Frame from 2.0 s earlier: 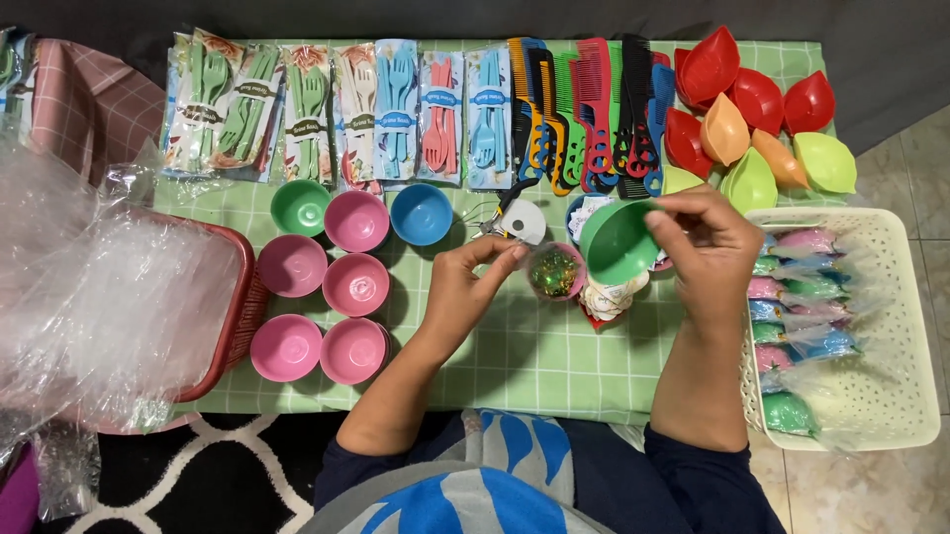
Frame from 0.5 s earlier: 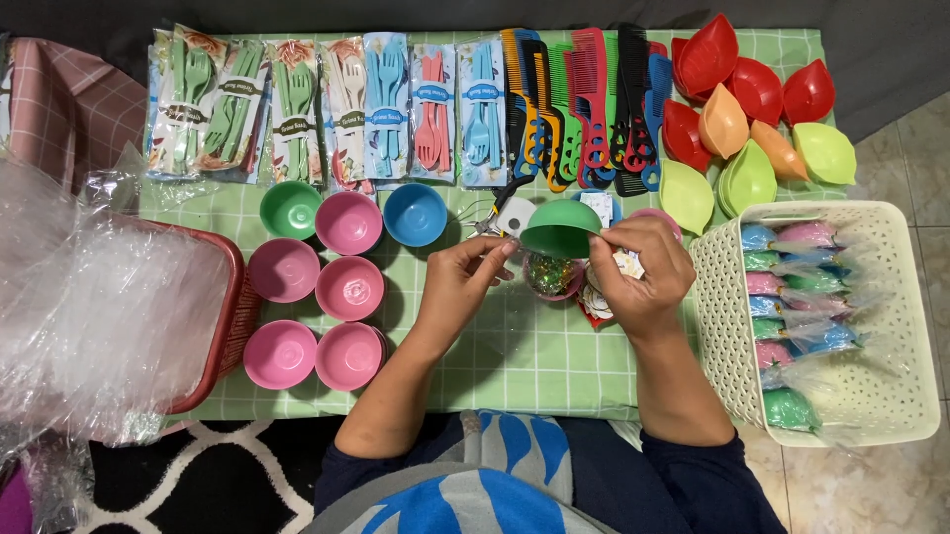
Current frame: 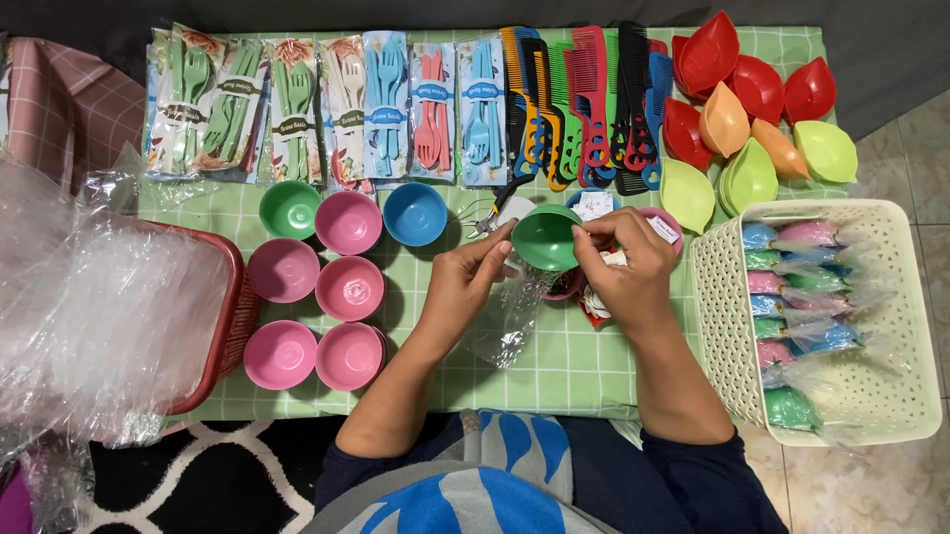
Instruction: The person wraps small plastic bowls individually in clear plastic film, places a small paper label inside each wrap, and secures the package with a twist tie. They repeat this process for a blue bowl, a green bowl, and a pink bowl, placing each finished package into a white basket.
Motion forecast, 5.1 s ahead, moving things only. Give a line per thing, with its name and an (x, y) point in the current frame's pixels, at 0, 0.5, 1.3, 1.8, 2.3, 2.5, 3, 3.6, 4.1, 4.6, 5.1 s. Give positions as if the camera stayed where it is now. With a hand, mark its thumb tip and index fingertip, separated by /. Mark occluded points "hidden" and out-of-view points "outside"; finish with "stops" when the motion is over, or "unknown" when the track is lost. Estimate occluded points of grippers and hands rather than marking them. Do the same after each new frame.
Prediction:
small green plastic bowl: (546, 239) (552, 246) (544, 249) (535, 244) (547, 277) (546, 268) (541, 302) (545, 286) (512, 273) (523, 307) (527, 317)
clear plastic wrapping bag: (512, 304) (518, 309) (518, 315) (517, 316) (544, 321) (533, 302) (537, 315) (535, 308) (490, 320) (511, 320) (522, 310)
left hand: (506, 247)/(515, 228) (526, 264)/(532, 228) (514, 253)/(522, 213) (502, 243)/(513, 207) (525, 257)/(541, 222) (529, 264)/(538, 228) (532, 262)/(548, 246) (521, 251)/(523, 257) (483, 227)/(492, 237) (497, 242)/(501, 250) (517, 251)/(526, 224)
right hand: (577, 224)/(584, 231) (578, 230)/(587, 232) (569, 241)/(574, 223) (575, 250)/(567, 211) (562, 242)/(557, 236) (564, 236)/(561, 230) (547, 262)/(539, 261) (555, 251)/(552, 248) (558, 269)/(553, 261) (554, 286)/(545, 270) (552, 289)/(552, 280)

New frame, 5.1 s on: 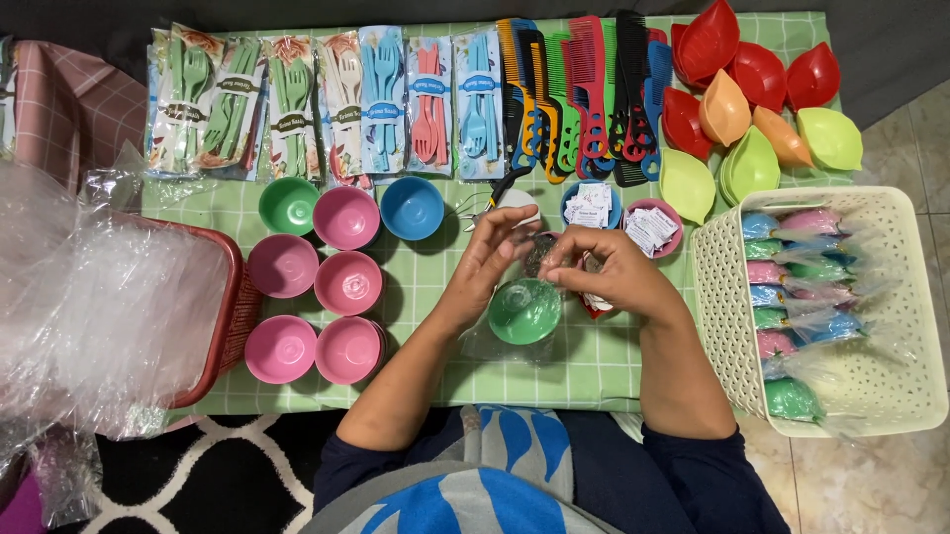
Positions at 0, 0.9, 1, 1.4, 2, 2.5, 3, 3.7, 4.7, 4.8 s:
small green plastic bowl: (524, 310) (545, 306) (552, 308) (544, 296) (540, 304) (538, 306) (533, 275) (531, 270) (547, 305) (547, 306)
clear plastic wrapping bag: (520, 303) (549, 298) (552, 298) (556, 290) (553, 291) (556, 290) (541, 272) (537, 268) (555, 289) (556, 289)
left hand: (513, 244)/(522, 217) (540, 268)/(554, 266) (543, 272)/(554, 265) (546, 281)/(554, 257) (546, 304)/(558, 275) (543, 299)/(556, 277) (504, 243)/(532, 228) (491, 239)/(531, 223) (537, 267)/(558, 265) (537, 270)/(558, 268)
right hand: (549, 281)/(549, 272) (554, 286)/(556, 272) (552, 280)/(557, 274) (565, 260)/(567, 254) (586, 276)/(579, 254) (590, 249)/(572, 237) (666, 192)/(660, 185) (621, 219)/(633, 232) (618, 236)/(616, 220) (611, 247)/(606, 235)

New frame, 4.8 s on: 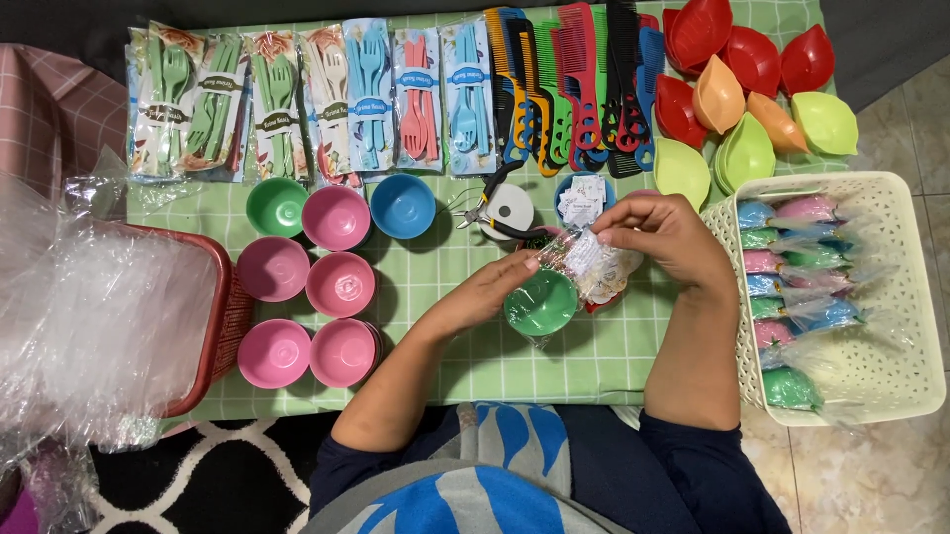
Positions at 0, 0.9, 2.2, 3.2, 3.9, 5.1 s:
small green plastic bowl: (540, 301) (532, 267) (532, 276) (528, 314) (518, 315) (520, 325)
clear plastic wrapping bag: (549, 283) (539, 254) (532, 258) (541, 294) (534, 299) (541, 307)
small white paper label: (583, 254) (539, 266) (541, 280) (514, 325) (512, 317) (516, 329)
left hand: (529, 264)/(550, 262) (508, 243)/(538, 219) (488, 231)/(525, 231) (525, 277)/(547, 266) (534, 270)/(536, 277) (544, 280)/(545, 270)
right hand: (603, 239)/(598, 227) (591, 217)/(586, 207) (575, 200)/(560, 203) (571, 252)/(558, 259) (557, 274)/(545, 272) (560, 268)/(553, 267)

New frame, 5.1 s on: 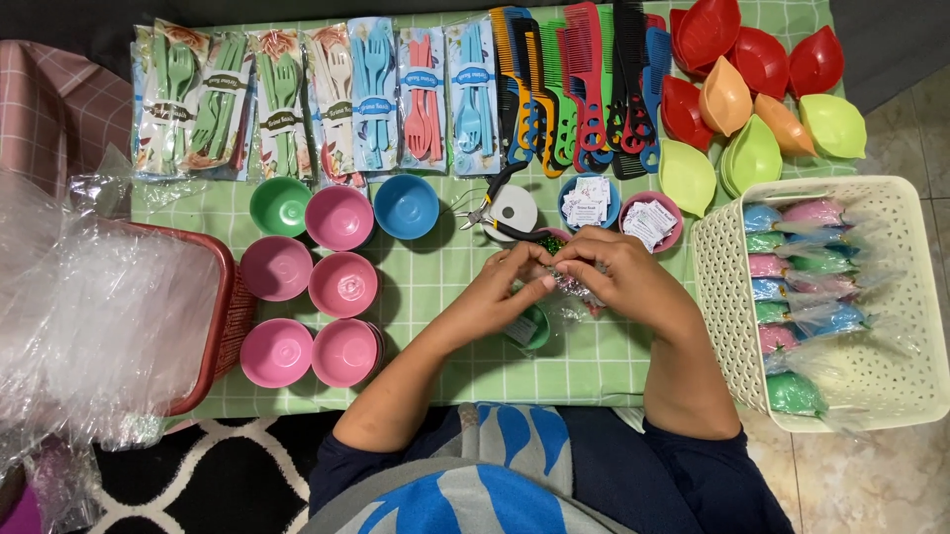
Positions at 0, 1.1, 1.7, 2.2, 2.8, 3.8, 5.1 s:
small green plastic bowl: (524, 325) (527, 315) (524, 315) (526, 320) (543, 318) (541, 303) (530, 294)
clear plastic wrapping bag: (545, 307) (545, 300) (542, 301) (541, 304) (552, 302) (542, 291) (532, 284)
small white paper label: (520, 329) (514, 320) (510, 319) (515, 323) (537, 324) (538, 306) (529, 299)
left hand: (549, 280)/(549, 270) (534, 279)/(535, 270) (537, 274)/(541, 272) (535, 279)/(538, 287) (549, 276)/(551, 261) (530, 254)/(529, 257) (519, 253)/(523, 246)
right hand: (565, 268)/(557, 267) (570, 265)/(560, 262) (576, 268)/(563, 271) (569, 276)/(558, 274) (567, 265)/(563, 263) (551, 277)/(546, 260) (534, 245)/(529, 238)

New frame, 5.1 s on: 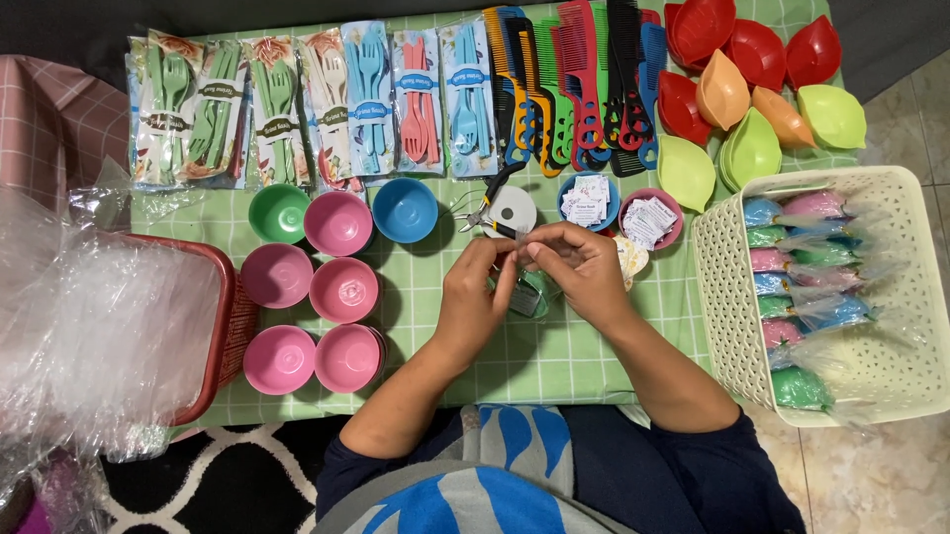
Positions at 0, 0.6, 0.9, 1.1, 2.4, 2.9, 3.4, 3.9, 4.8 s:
clear plastic wrapping bag: (527, 285) (528, 285) (523, 275) (520, 279) (524, 284) (516, 279) (510, 272) (520, 271) (520, 274)
right hand: (529, 246)/(523, 239) (530, 245)/(524, 232) (522, 256)/(526, 224) (515, 253)/(514, 244) (523, 249)/(522, 244) (511, 260)/(512, 244) (512, 258)/(511, 257) (526, 249)/(521, 245) (529, 255)/(525, 242)

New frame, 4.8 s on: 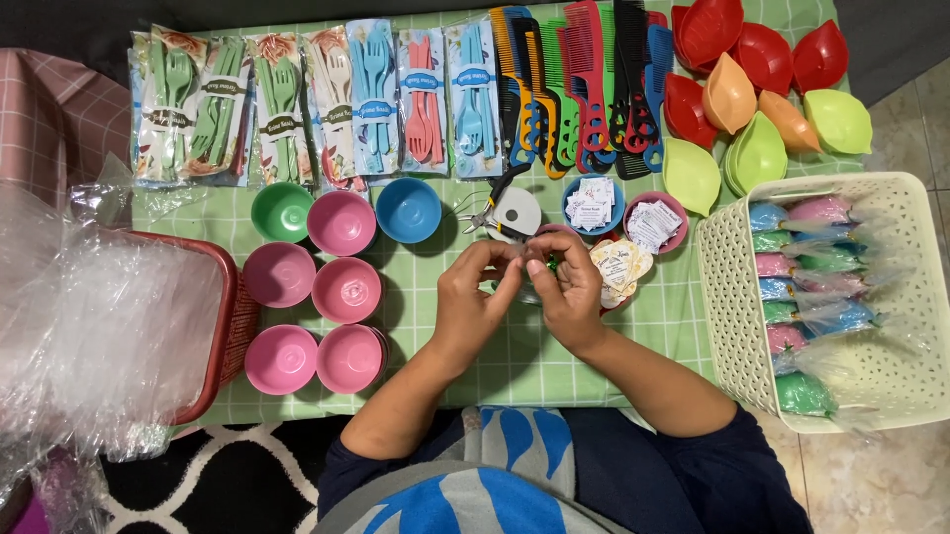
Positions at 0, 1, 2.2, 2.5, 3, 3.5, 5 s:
small green plastic bowl: (527, 285) (524, 283) (520, 287) (529, 285) (525, 292) (525, 295) (505, 292)
clear plastic wrapping bag: (525, 276) (517, 272) (512, 275) (526, 276) (531, 282) (525, 288) (504, 279)
small white paper label: hidden hidden hidden (537, 285) (528, 301) (530, 297) (507, 305)
left hand: (520, 259)/(518, 257) (507, 251)/(513, 256) (500, 245)/(501, 257) (510, 252)/(513, 258) (530, 280)/(550, 255) (524, 277)/(534, 277) (493, 245)/(511, 254)
right hand: (534, 257)/(531, 243) (528, 257)/(519, 255) (516, 264)/(515, 263) (509, 267)/(523, 266) (536, 269)/(543, 276) (545, 261)/(541, 251) (585, 244)/(588, 241)

